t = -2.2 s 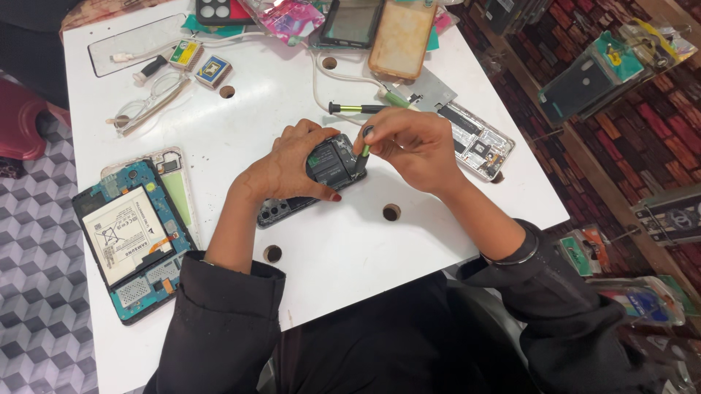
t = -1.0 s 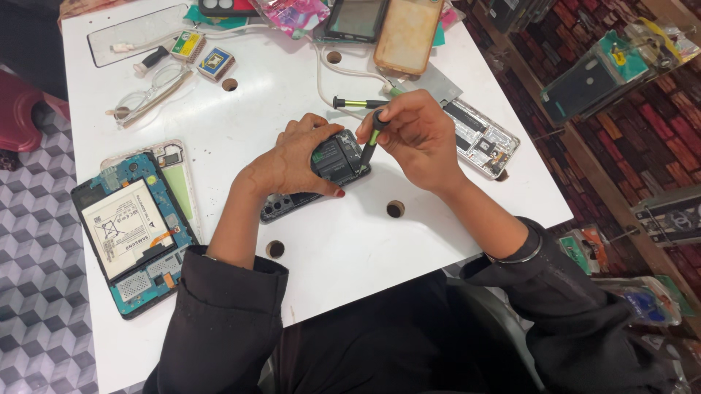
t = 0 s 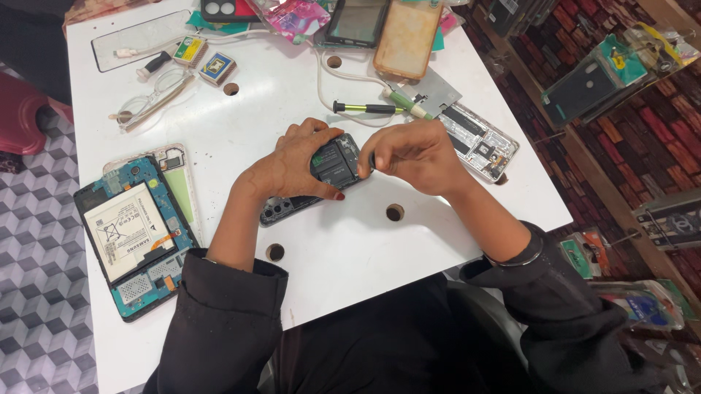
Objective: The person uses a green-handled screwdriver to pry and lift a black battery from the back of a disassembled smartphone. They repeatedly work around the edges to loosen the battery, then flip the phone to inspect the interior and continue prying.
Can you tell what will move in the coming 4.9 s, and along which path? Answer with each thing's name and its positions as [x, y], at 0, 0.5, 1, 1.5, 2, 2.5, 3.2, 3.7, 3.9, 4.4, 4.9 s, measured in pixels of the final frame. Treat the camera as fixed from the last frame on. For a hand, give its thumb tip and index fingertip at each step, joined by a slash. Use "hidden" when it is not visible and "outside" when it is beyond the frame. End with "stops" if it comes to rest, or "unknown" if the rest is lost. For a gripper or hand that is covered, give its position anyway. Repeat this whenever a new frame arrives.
black smartphone with back removed: [314, 180] [314, 179] [316, 179] [316, 179] [300, 179] [276, 142] [262, 125] [306, 182] [309, 193] [316, 199] [313, 198]
green and black screwdriver: [370, 163] [369, 148] [361, 143] [364, 141] [388, 117] [381, 113] [383, 111] [375, 142] [365, 144] [363, 150] [350, 157]
left hand: [339, 204]/[342, 136] [337, 204]/[352, 176] [339, 204]/[350, 171] [339, 204]/[353, 167] [320, 194]/[301, 149] [294, 144]/[317, 133] [287, 121]/[302, 102] [321, 149]/[321, 139] [290, 128]/[288, 120] [309, 146]/[307, 139] [277, 130]/[281, 129]
right hand: [376, 171]/[382, 167] [373, 147]/[376, 135] [361, 154]/[366, 125] [362, 153]/[372, 122] [390, 121]/[402, 104] [383, 121]/[390, 109] [383, 120]/[379, 94] [343, 165]/[347, 125] [345, 162]/[349, 141] [344, 158]/[357, 152] [346, 217]/[337, 152]

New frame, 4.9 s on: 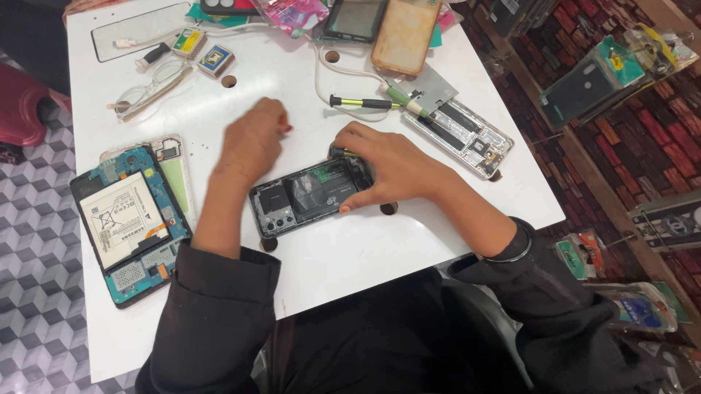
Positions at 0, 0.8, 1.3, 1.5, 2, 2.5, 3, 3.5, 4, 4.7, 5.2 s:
black smartphone with back removed: [312, 195] [309, 186] [309, 186] [310, 187] [310, 185] [313, 166] [310, 162] [309, 158] [314, 164] stops
green and black screwdriver: [349, 154] [351, 151] [349, 153] [350, 153] [351, 151] [358, 137] [356, 131] [358, 134] [354, 143] stops
left hand: [278, 126]/[282, 125] [188, 151]/[175, 142] [182, 154]/[180, 143] [181, 157]/[180, 144] [185, 153]/[175, 131] [209, 137]/[201, 119] [250, 149]/[258, 139] [249, 123]/[248, 116] [180, 141]/[189, 131] [191, 152]/[191, 153] [204, 142]/[205, 140]
right hand: [345, 214]/[336, 149] [340, 207]/[340, 149] [343, 212]/[338, 148] [342, 210]/[337, 148] [345, 208]/[337, 145] [343, 192]/[343, 129] [348, 188]/[347, 137] [348, 182]/[347, 135] [345, 184]/[345, 138] stops

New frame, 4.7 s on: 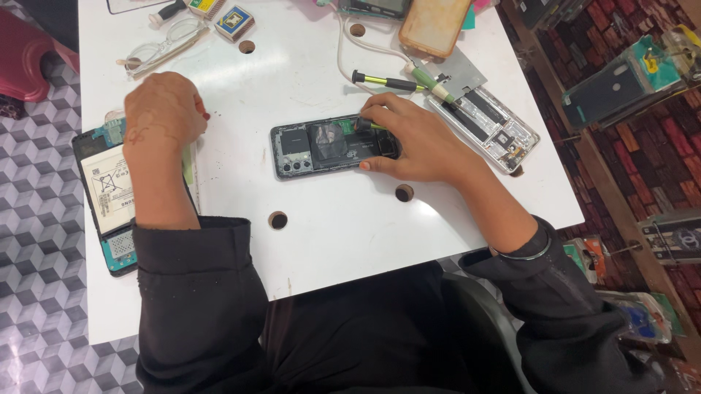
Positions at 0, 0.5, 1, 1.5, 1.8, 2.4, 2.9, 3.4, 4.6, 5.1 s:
green and black screwdriver: [376, 126] [375, 127] [375, 127] [382, 125] [403, 151] [405, 159] [400, 141] [396, 118] [390, 134] [393, 132]
left hand: [198, 119]/[198, 120] [212, 110]/[214, 108] [216, 84]/[216, 89] [308, 123]/[302, 115] [350, 147]/[343, 138] [365, 144]/[360, 135] [364, 134]/[357, 128] [370, 175]/[364, 127] stops
right hand: [362, 170]/[364, 120] [362, 169]/[363, 119] [363, 170]/[363, 119] [354, 149]/[367, 107] [364, 141]/[373, 126] [372, 139]/[368, 131] [367, 126]/[368, 115] [397, 123]/[391, 113] [395, 132]/[381, 128] [390, 138]/[380, 124]

